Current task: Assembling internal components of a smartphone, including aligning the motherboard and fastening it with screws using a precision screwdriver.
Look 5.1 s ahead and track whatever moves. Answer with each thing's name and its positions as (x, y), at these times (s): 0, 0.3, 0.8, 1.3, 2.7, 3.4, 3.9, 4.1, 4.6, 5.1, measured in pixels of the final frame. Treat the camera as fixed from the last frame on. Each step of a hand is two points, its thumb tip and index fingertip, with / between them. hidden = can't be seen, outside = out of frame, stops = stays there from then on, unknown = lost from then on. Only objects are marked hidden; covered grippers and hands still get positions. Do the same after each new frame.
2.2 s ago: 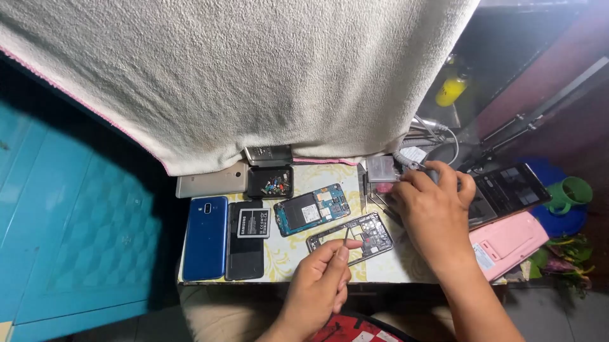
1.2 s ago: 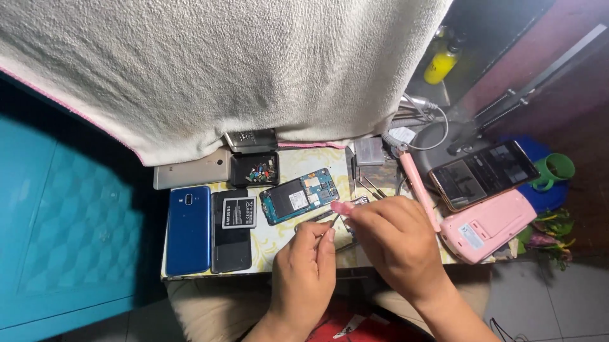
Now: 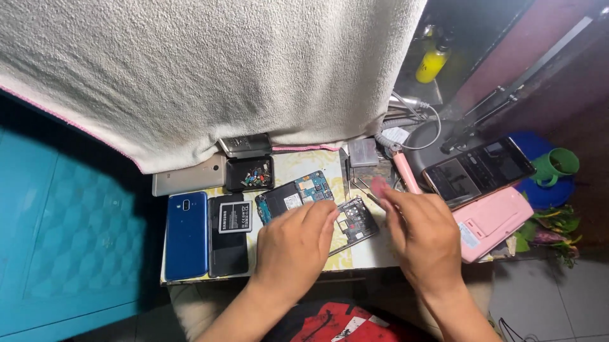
small pink cleaning brush: (380, 187) (377, 231) (399, 264) (389, 270) (364, 198) (324, 198) (322, 202) (332, 179) (330, 185) (320, 200)
hollow phone midframe: (341, 228) (341, 228) (341, 228) (341, 228) (345, 242) (341, 234) (342, 236) (341, 239) (340, 235) (337, 232)
left hand: (334, 216)/(331, 214) (321, 169)/(322, 170) (371, 181)/(369, 187) (353, 177)/(342, 183) (300, 206)/(335, 188) (282, 209)/(321, 174) (277, 211)/(316, 178) (276, 213)/(317, 176) (273, 210)/(315, 174) (270, 207)/(314, 172)
right hand: (386, 204)/(385, 193) (388, 243)/(381, 229) (411, 270)/(402, 260) (372, 269)/(390, 269) (369, 210)/(369, 193) (326, 216)/(327, 207) (321, 223)/(322, 211) (334, 194)/(337, 187) (335, 202)/(334, 192) (325, 215)/(329, 216)

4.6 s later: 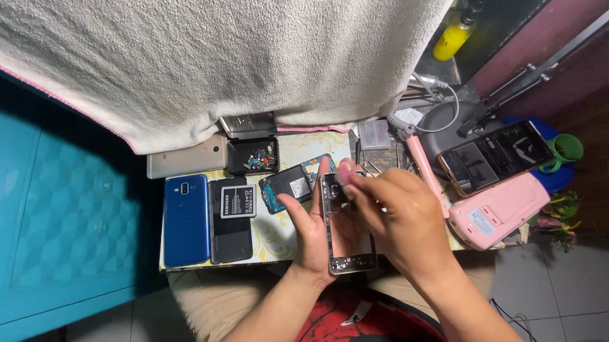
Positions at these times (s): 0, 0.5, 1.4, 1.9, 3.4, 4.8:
small pink cleaning brush: (346, 172) (335, 188) (330, 236) (333, 189) (341, 168) (355, 195)
hollow phone midframe: (348, 223) (346, 220) (334, 212) (336, 220) (340, 222) (342, 211)
left hand: (281, 197)/(325, 159) (278, 193)/(323, 156) (261, 196)/(306, 152) (271, 201)/(315, 162) (288, 192)/(325, 165) (301, 181)/(326, 163)
right hand: (351, 190)/(350, 179) (339, 204)/(344, 205) (334, 256)/(333, 247) (335, 209)/(335, 197) (347, 184)/(348, 179) (363, 214)/(363, 205)

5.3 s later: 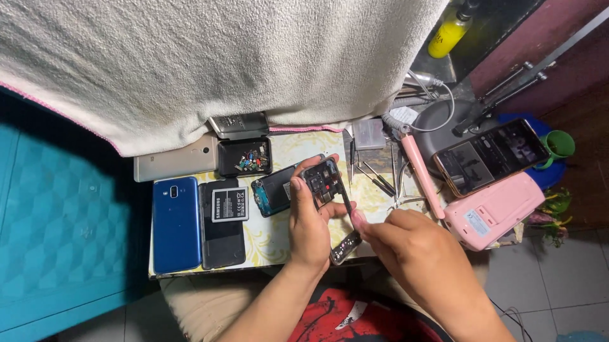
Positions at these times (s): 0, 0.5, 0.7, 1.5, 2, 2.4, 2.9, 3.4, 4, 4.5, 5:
small pink cleaning brush: (358, 219) (352, 235) (345, 243) (337, 256) (325, 210) (337, 193) (330, 182) (318, 256) (331, 256) (338, 249) (345, 259)
hollow phone midframe: (332, 211) (330, 201) (329, 196) (342, 210) (332, 210) (333, 213) (329, 216) (328, 209) (327, 214) (333, 220) (331, 222)
left hand: (294, 181)/(320, 165) (284, 175)/(309, 156) (283, 171)/(309, 153) (306, 169)/(333, 158) (295, 175)/(316, 159) (292, 181)/(313, 162) (290, 184)/(312, 164) (289, 184)/(312, 166) (292, 190)/(315, 172) (300, 193)/(324, 179) (292, 188)/(320, 177)
right hand: (366, 235)/(372, 237) (362, 256)/(355, 243) (358, 263)/(351, 248) (354, 263)/(342, 258) (339, 223)/(328, 211) (357, 204)/(353, 196) (337, 200)/(337, 184) (332, 246)/(314, 209) (334, 232)/(311, 212) (338, 225)/(315, 211) (336, 233)/(310, 214)

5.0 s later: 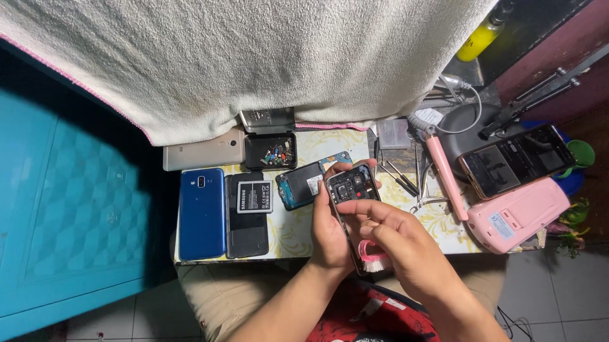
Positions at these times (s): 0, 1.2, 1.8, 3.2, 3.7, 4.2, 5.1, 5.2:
small pink cleaning brush: (372, 255) (350, 180) (382, 171) (357, 194) (353, 191) (369, 175) (370, 183) (376, 176)
hollow phone midframe: (359, 218) (358, 221) (365, 223) (373, 224) (370, 226) (367, 219) (367, 219) (362, 215)
left hand: (321, 183)/(348, 173) (328, 189)/(348, 173) (330, 191)/(347, 163) (340, 188)/(366, 165) (343, 192)/(370, 167) (336, 181)/(363, 158) (334, 182)/(355, 158) (331, 185)/(352, 157)
right hand: (363, 228)/(337, 209) (354, 195)/(357, 191) (385, 186)/(384, 181) (362, 200)/(363, 206) (358, 198)/(362, 188) (373, 183)/(380, 170) (372, 193)/(372, 187) (381, 189)/(381, 180)

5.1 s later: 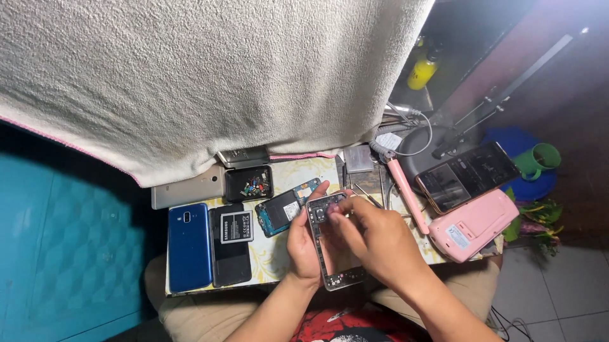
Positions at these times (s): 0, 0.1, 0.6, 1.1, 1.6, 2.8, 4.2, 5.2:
small pink cleaning brush: (334, 210) (339, 203) (349, 197) (361, 255) (351, 270) (370, 185) (370, 193) (370, 193)
hollow phone midframe: (338, 240) (335, 237) (337, 239) (335, 242) (328, 241) (316, 247) (345, 235) (363, 249)
left hand: (306, 209)/(325, 185) (304, 212)/(323, 184) (307, 210)/(326, 183) (303, 207)/(329, 196) (295, 208)/(321, 195) (262, 224)/(307, 200) (335, 263)/(316, 234) (305, 227)/(295, 187)
right hand: (336, 220)/(337, 213) (344, 214)/(344, 206) (359, 207)/(351, 196) (365, 271)/(364, 259) (353, 282)/(349, 273) (378, 195)/(376, 186) (365, 276)/(390, 225) (385, 289)/(405, 233)

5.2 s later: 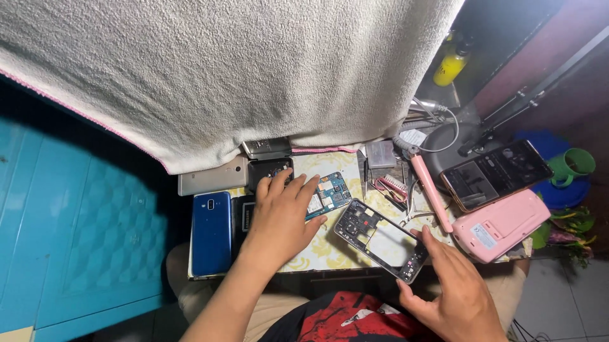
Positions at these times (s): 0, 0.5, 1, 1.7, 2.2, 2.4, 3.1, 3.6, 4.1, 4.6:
hollow phone midframe: (383, 240) (402, 239) (396, 236) (343, 216) (344, 210) stops
phone body with blue motherboard: (315, 199) (326, 200) (309, 199) (290, 228) (316, 230) (318, 232) (344, 245) (347, 245) (348, 252) (347, 253)
left hand: (323, 218)/(315, 178) (334, 220)/(325, 168) (318, 204)/(310, 195) (280, 217)/(286, 206) (305, 217)/(317, 209) (304, 211)/(315, 216) (335, 230)/(344, 246) (340, 233)/(340, 249) (323, 216)/(326, 232) (324, 215)/(306, 240)
right hand: (402, 284)/(426, 228) (417, 287)/(450, 230) (412, 280)/(444, 230) (359, 257)/(380, 212) (356, 258)/(340, 245) (358, 261)/(342, 249) (384, 274)/(370, 254) (384, 276)/(371, 258) (387, 282)/(376, 256) (385, 282)/(373, 258)

